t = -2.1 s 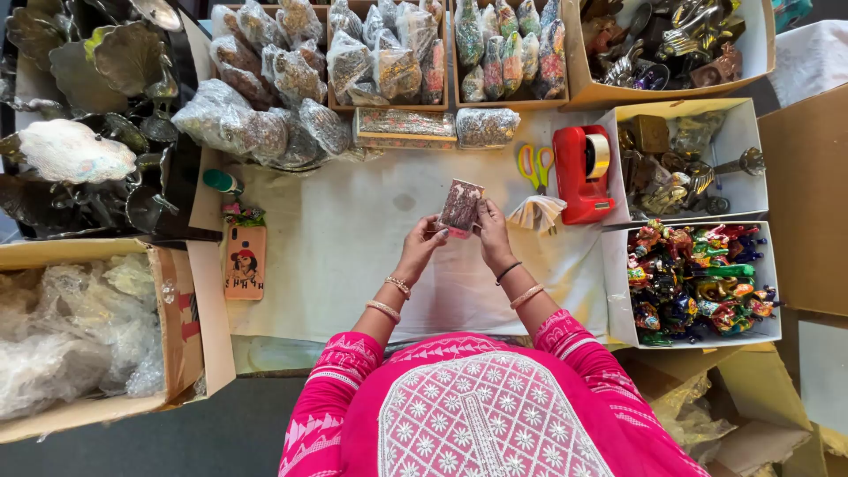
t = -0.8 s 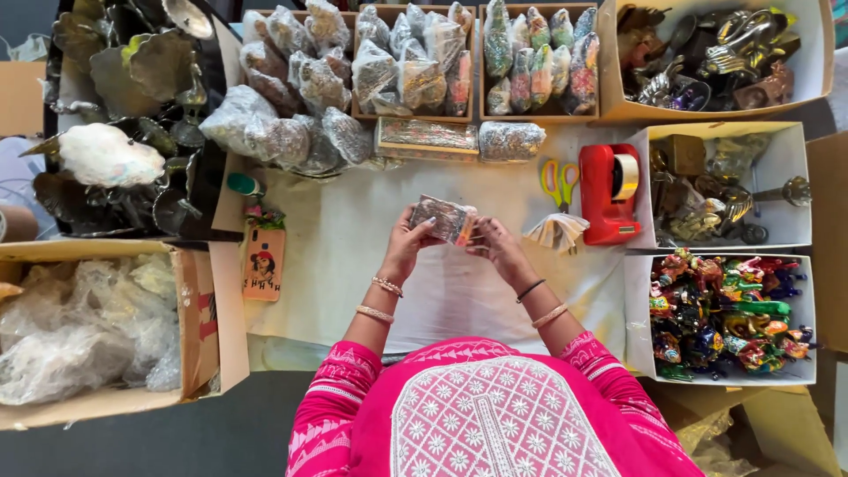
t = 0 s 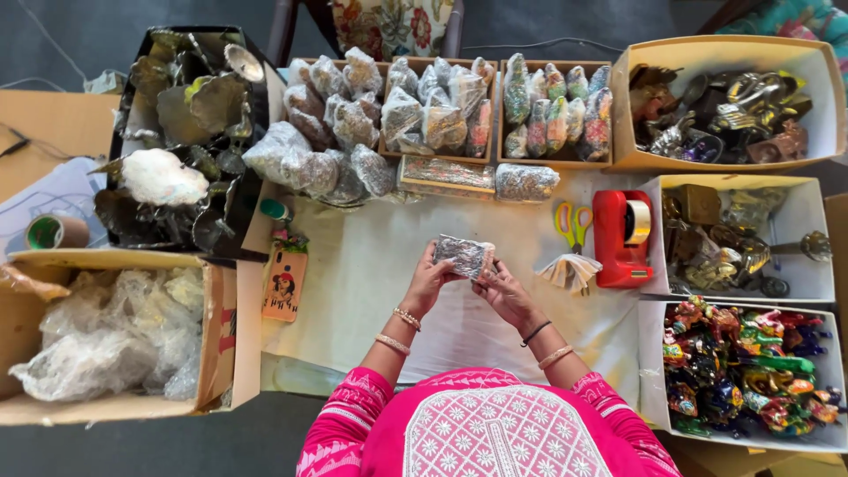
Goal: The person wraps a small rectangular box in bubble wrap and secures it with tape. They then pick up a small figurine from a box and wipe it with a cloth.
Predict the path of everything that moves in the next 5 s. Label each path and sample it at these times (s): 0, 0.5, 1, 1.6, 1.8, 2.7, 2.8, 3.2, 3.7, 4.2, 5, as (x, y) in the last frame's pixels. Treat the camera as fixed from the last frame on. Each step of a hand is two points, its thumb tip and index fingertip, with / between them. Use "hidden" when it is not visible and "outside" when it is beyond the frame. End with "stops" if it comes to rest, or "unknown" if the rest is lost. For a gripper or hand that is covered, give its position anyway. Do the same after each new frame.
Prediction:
small bubble-wrapped rectangular box: (464, 256) (459, 252) (464, 254) (463, 255) (463, 257) (454, 251) (452, 251) (457, 255) (459, 259) (450, 253) (303, 128)
left hand: (452, 260)/(451, 242) (449, 258)/(447, 239) (456, 261)/(456, 243) (458, 263)/(456, 246) (460, 265)/(456, 248) (446, 262)/(443, 244) (445, 261)/(440, 243) (449, 261)/(446, 244) (451, 267)/(447, 249) (440, 262)/(437, 242) (296, 131)/(286, 111)
right hand: (488, 272)/(484, 253) (516, 269)/(510, 267) (499, 270)/(501, 262) (498, 270)/(498, 263) (500, 271)/(511, 260) (517, 260)/(505, 259) (510, 261)/(499, 260) (506, 251)/(491, 251) (494, 259)/(487, 251) (506, 254)/(502, 251) (523, 286)/(525, 269)

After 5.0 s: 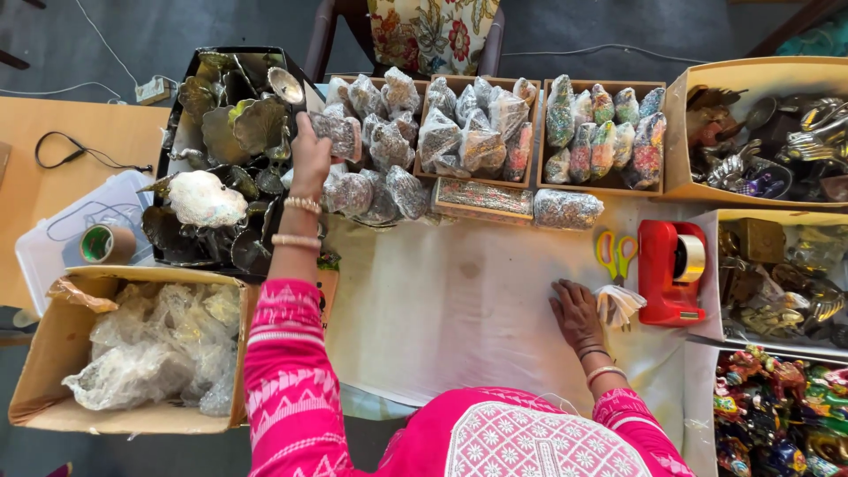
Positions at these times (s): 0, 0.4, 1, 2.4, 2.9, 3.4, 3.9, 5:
small bubble-wrapped rectangular box: (334, 135) (344, 143) (351, 150) (344, 154) (350, 156) (355, 154) hidden hidden
left hand: (327, 138)/(318, 118) (336, 136)/(324, 119) (345, 141)/(333, 129) (336, 135)/(337, 133) (342, 139)/(348, 134) (336, 118)/(333, 107) (493, 348)/(493, 323) (437, 334)/(441, 319)
right hand: (552, 300)/(555, 282) (556, 302)/(559, 285) (559, 301)/(560, 284) (559, 300)/(561, 283) (559, 300)/(561, 283) (561, 299)/(563, 283) (564, 301)/(567, 287) (591, 431)/(583, 422)

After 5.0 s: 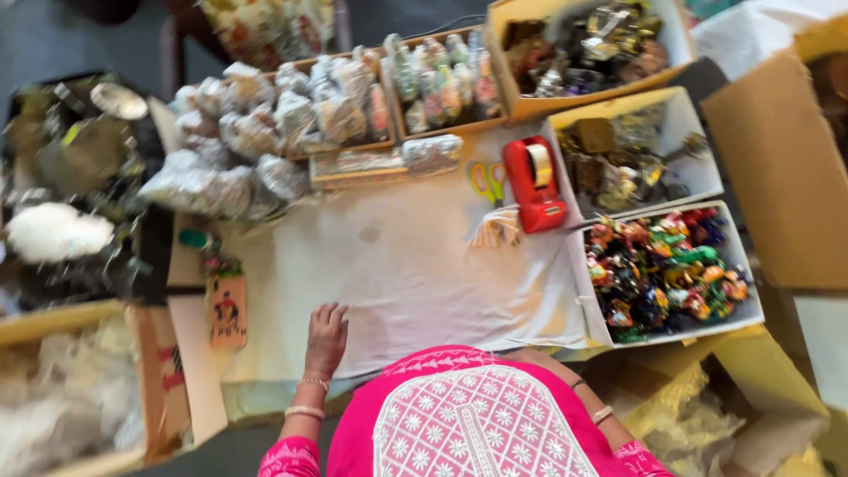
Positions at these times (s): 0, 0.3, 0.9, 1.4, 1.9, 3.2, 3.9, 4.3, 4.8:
clear bubble wrap sheet: hidden hidden hidden (129, 400) (138, 388) (226, 276) (181, 304) (68, 340) (113, 308)
crumpled clear plastic wrap piece: hidden hidden hidden hidden hidden (189, 308) outside hidden hidden
left hand: (345, 323)/(344, 307) (285, 329)/(281, 316) (133, 405)/(108, 415) (77, 408)/(78, 407) (151, 399)/(80, 392) (172, 353)/(123, 321) (13, 418)/(29, 401) (129, 371)/(93, 368) (117, 357)/(91, 350)
right hand: (504, 363)/(499, 359) (464, 354)/(461, 349) (427, 323)/(425, 316) (310, 313)/(306, 305) (174, 361)/(161, 346) (250, 234)/(238, 227) (183, 258)/(177, 248) (118, 354)/(113, 327) (139, 308)/(133, 318)

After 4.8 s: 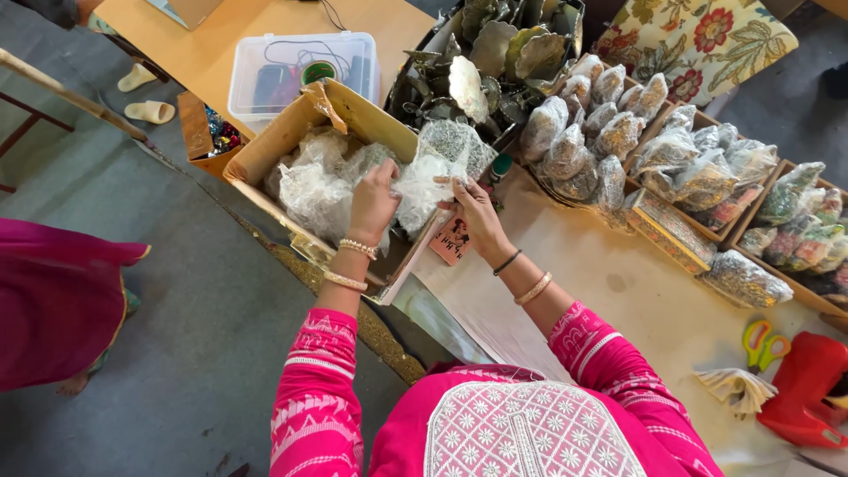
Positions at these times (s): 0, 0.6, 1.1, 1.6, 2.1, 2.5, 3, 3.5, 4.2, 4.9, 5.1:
clear bubble wrap sheet: (441, 166) (508, 149) (570, 206) (565, 247) (575, 266) (570, 266) (568, 276) (576, 291) (692, 345) (697, 360) (718, 377)
left hand: (396, 193)/(394, 175) (405, 215)/(411, 208) (388, 257)/(381, 256) (372, 242)/(367, 241) (379, 234)/(367, 222) (373, 257)/(364, 251) (453, 242)/(460, 210) (549, 289)/(545, 262) (655, 304)/(652, 317) (713, 313)/(713, 275) (745, 373)/(769, 338)
right hand: (456, 181)/(440, 182) (527, 171)/(497, 169) (590, 234)/(564, 227) (581, 266)/(557, 261) (591, 284)/(569, 279) (586, 287)/(564, 280) (585, 296)/(567, 288) (577, 324)/(564, 320) (762, 382)/(751, 379) (729, 379)/(729, 373) (732, 371)/(734, 356)

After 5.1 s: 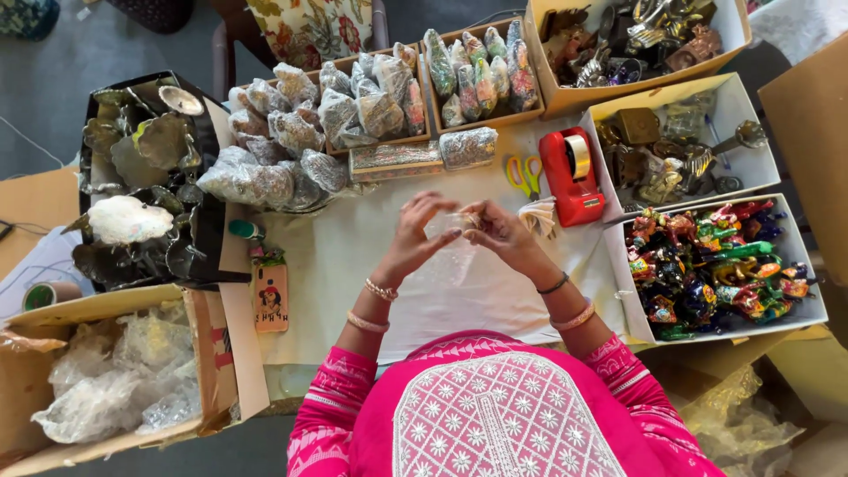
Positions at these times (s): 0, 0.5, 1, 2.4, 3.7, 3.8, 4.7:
clear bubble wrap sheet: (458, 245) (454, 251) (452, 261) (455, 254) (466, 253) (467, 254) (480, 243)
left hand: (460, 231)/(448, 195) (447, 225)/(437, 227) (452, 224)/(451, 227) (420, 210)/(422, 208) (466, 240)/(473, 224) (466, 238)/(471, 231) (454, 228)/(456, 224)
right hand: (469, 228)/(465, 215) (475, 217)/(476, 209) (468, 229)/(469, 227) (486, 220)/(494, 215) (476, 232)/(484, 223) (477, 233)/(484, 224) (496, 220)/(495, 207)

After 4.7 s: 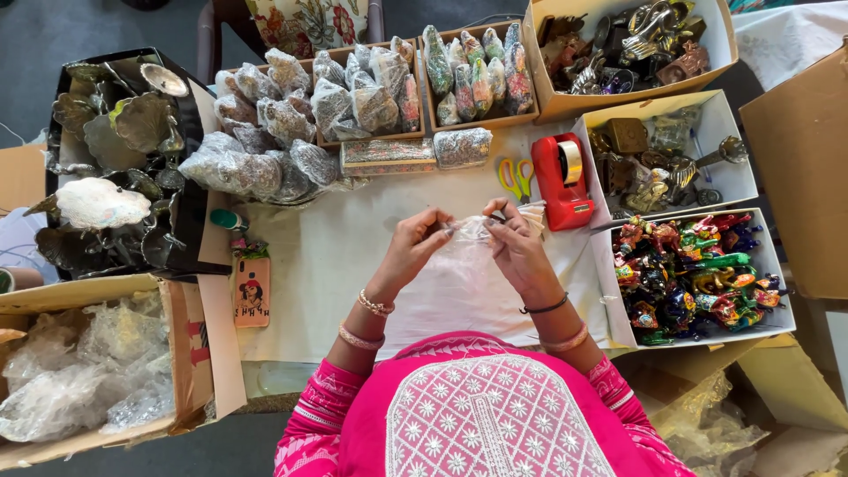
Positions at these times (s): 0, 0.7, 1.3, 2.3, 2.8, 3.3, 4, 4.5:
clear bubble wrap sheet: (474, 245) (458, 253) (460, 256) (464, 217) (473, 250) (467, 267) stops
left hand: (449, 229)/(450, 225) (460, 236)/(460, 233) (460, 243)/(457, 241) (463, 240)/(457, 226) (458, 233)/(463, 224) (459, 231)/(461, 235) (454, 234)/(454, 242) (449, 230)/(447, 240)
right hand: (490, 223)/(489, 210) (472, 234)/(477, 226) (473, 237)/(475, 232) (482, 231)/(493, 206) (467, 235)/(479, 201) (477, 232)/(487, 225) (467, 247)/(472, 242) (473, 251)/(471, 244)

